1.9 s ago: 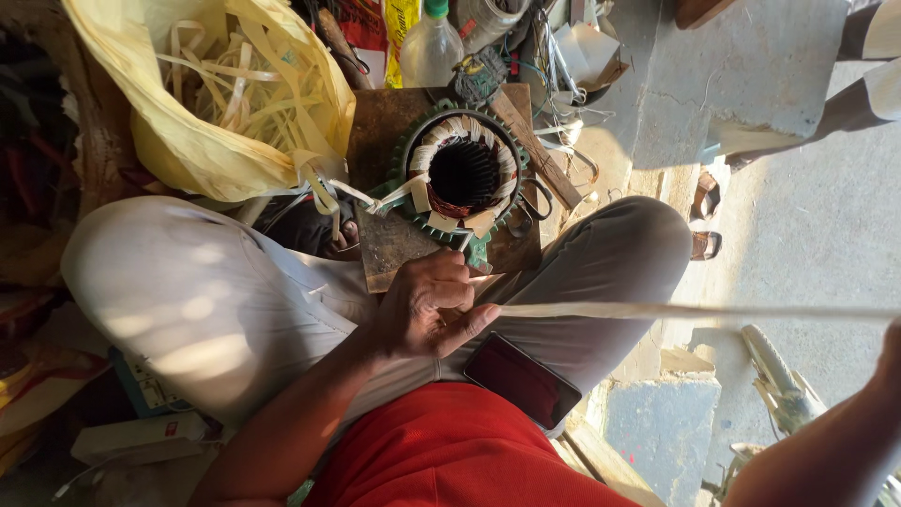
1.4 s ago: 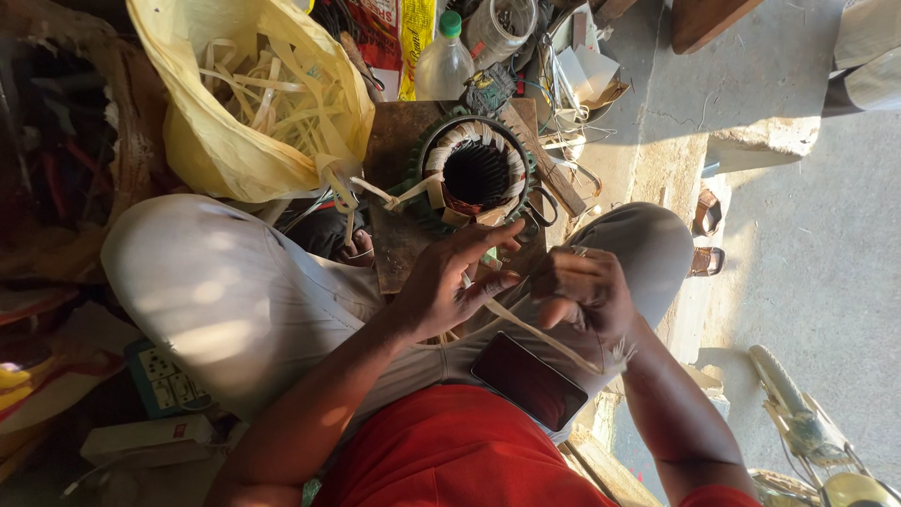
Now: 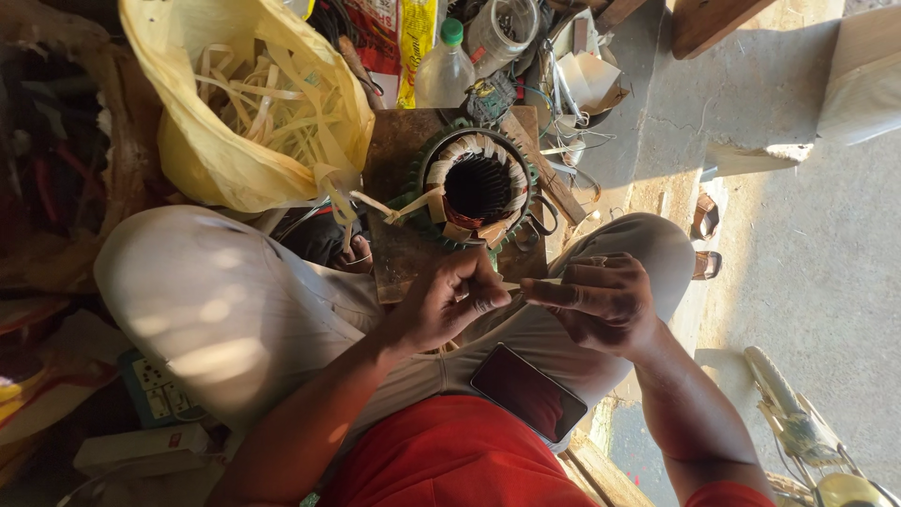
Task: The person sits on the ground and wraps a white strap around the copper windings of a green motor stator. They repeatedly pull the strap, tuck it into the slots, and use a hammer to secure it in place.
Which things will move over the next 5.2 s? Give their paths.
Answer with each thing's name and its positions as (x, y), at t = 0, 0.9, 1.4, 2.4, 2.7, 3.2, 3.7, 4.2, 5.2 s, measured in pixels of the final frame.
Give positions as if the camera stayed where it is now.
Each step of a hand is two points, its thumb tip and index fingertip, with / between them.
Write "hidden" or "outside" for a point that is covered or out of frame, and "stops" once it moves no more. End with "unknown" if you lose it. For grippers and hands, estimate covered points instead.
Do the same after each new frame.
white binding strap: (512, 286) (503, 237) (507, 240) (502, 246) (504, 247) (501, 249) (498, 261) (517, 256) (523, 254)
left hand: (510, 302)/(495, 299) (490, 280)/(479, 284) (491, 281)/(481, 301) (486, 282)/(475, 309) (488, 285)/(483, 307) (487, 283)/(483, 307) (514, 302)/(510, 307) (541, 290)/(531, 282) (549, 293)/(541, 285)
right hand: (536, 297)/(526, 285) (522, 197)/(512, 178) (525, 198)/(517, 180) (517, 195)/(507, 175) (518, 194)/(509, 174) (514, 208)/(507, 191) (478, 173)/(486, 197) (480, 181)/(468, 189) (467, 174)/(472, 177)

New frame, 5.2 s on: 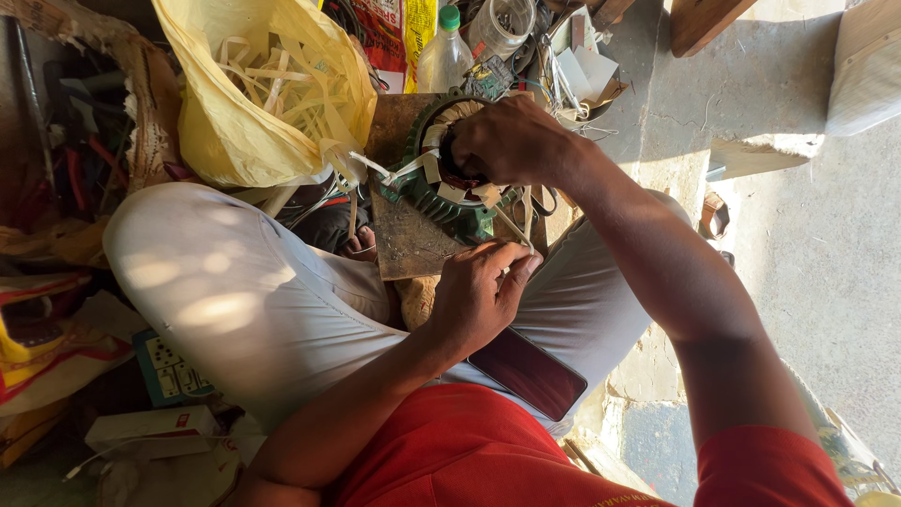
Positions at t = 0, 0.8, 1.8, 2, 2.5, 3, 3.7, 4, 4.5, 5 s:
white binding strap: (515, 232) (514, 241) (497, 243) (499, 248) (502, 247) (498, 249) (497, 256) (505, 264) (521, 241) (516, 262)
left hand: (537, 259)/(531, 256) (531, 276)/(526, 274) (501, 275)/(495, 288) (510, 284)/(501, 302) (519, 287)/(491, 309) (515, 301)/(491, 320) (513, 306)/(487, 330) (525, 295)/(512, 304) (546, 277)/(539, 279) (513, 354)/(510, 336)
right hand: (463, 162)/(468, 166) (510, 157)/(489, 171) (516, 219)/(507, 209) (522, 130)/(520, 132) (494, 146)/(494, 147) (488, 159)/(489, 162) (475, 173)/(474, 176) (487, 186)/(484, 198) (499, 184)/(472, 188) (477, 182)/(469, 177)

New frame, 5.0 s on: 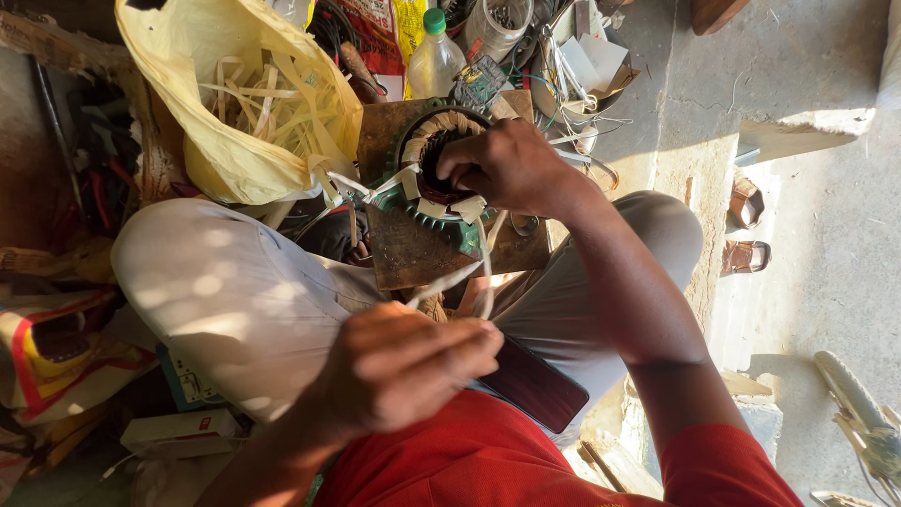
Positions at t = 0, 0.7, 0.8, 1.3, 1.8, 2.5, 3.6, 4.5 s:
white binding strap: (486, 261) (477, 244) (475, 248) (497, 272) (595, 205) (493, 197) (458, 184) (476, 206)
left hand: (473, 356)/(469, 337) (464, 231)/(465, 221) (459, 234)/(460, 224) (454, 239)/(458, 227) (483, 357)/(479, 352) (469, 267)/(460, 231) (463, 229)/(445, 180) (478, 240)/(463, 195)
right hand: (454, 179)/(445, 175) (458, 189)/(447, 173) (467, 191)/(445, 169) (526, 211)/(512, 160) (634, 189)/(604, 64) (505, 235)/(485, 159) (471, 237)/(483, 195) (499, 228)/(499, 213)

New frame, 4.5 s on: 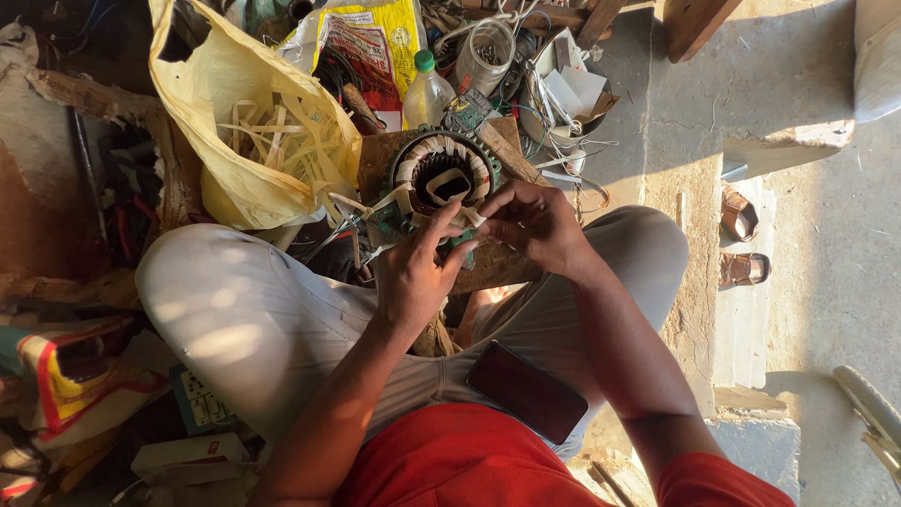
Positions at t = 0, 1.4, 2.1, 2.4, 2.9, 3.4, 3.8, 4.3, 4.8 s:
white binding strap: (465, 211) (461, 212) (460, 228) (461, 221) (455, 223) (453, 236) (568, 330) (506, 322) (484, 273)
left hand: (469, 244)/(451, 200) (461, 239)/(447, 204) (448, 227)/(444, 222) (445, 214)/(441, 217) (461, 231)/(450, 217) (457, 232)/(443, 217) (450, 220)/(448, 205) (460, 236)/(450, 211) (459, 233)/(451, 206)
right hand: (487, 231)/(486, 216) (471, 225)/(470, 217) (447, 189)/(447, 186) (473, 202)/(485, 200) (424, 265)/(427, 252) (407, 264)/(393, 265) (706, 480)/(671, 481) (552, 311)/(591, 244) (515, 276)/(494, 306)

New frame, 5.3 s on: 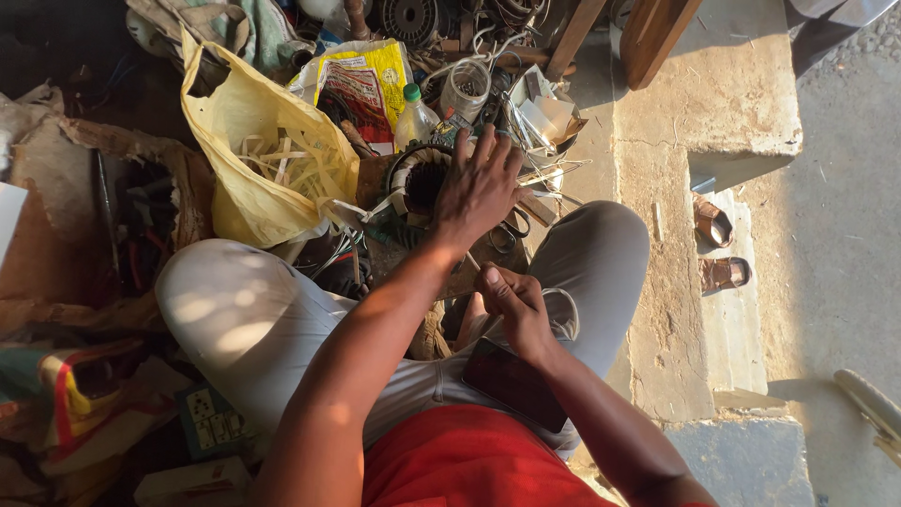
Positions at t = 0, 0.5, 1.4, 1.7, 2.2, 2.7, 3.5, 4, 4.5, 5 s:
white binding strap: (476, 265) (474, 254) (467, 249) (457, 245) (485, 258) (468, 240) (451, 240) (461, 259) (464, 253) (462, 250)
wooden-handled mallet: (518, 194) (518, 194) (518, 194) (518, 194) (518, 194) (518, 194) (518, 194) (518, 194) (518, 194) (408, 59)
left hand: (531, 184)/(515, 142) (457, 158)/(469, 138) (464, 232)/(427, 223) (458, 242)/(446, 211) (477, 265)/(468, 273) (475, 261)/(461, 271) (444, 248)/(444, 255) (466, 267)/(451, 276) (478, 280)/(457, 292) (468, 273)/(458, 290)
right hand: (491, 269)/(493, 303) (481, 291)/(488, 317) (462, 311)/(489, 320) (451, 315)/(464, 323) (458, 210)/(457, 187) (447, 220)/(444, 193) (442, 239)/(437, 209) (441, 234)/(436, 211) (508, 198)/(491, 152) (509, 139)/(514, 116)

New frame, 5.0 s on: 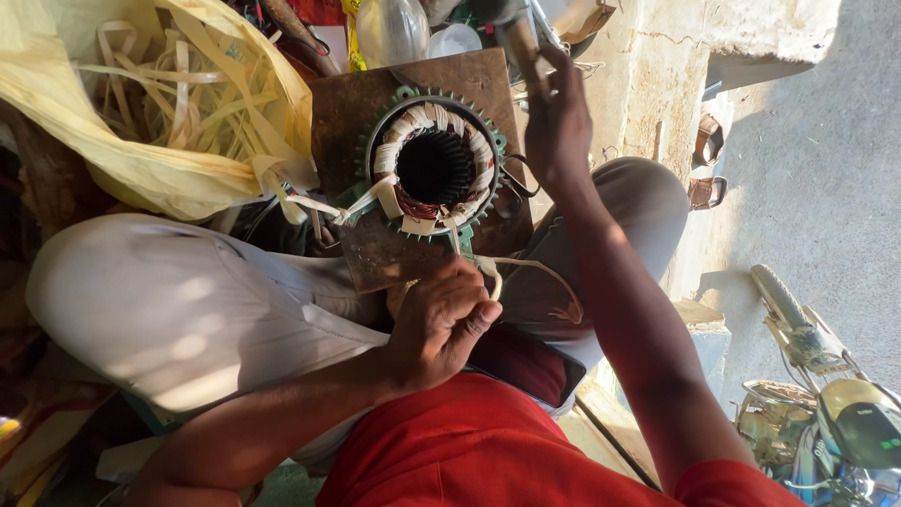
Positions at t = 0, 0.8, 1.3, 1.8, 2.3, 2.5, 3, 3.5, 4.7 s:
white binding strap: (490, 270) (482, 267) (480, 273) (474, 269) (472, 270) (474, 269) (467, 290) (534, 306) (542, 378)
wooden-handled mallet: (521, 49) (552, 287) (591, 196) (562, 191) (559, 272) (537, 269) (508, 106) (502, 131) (502, 131)
left hand: (503, 309)/(484, 320) (414, 235)/(430, 268) (413, 229)/(433, 256) (412, 226)/(430, 257) (410, 230)/(429, 262) (413, 232)/(435, 258) (540, 412)/(523, 384) (432, 282)/(415, 327) (517, 384)/(484, 345)
right hand: (534, 83)/(544, 48) (496, 303)/(500, 277) (606, 220)/(610, 164) (579, 205)/(549, 161) (531, 309)/(554, 262) (525, 303)/(559, 259) (533, 167)/(509, 108) (677, 376)/(662, 354) (637, 318)/(635, 296)

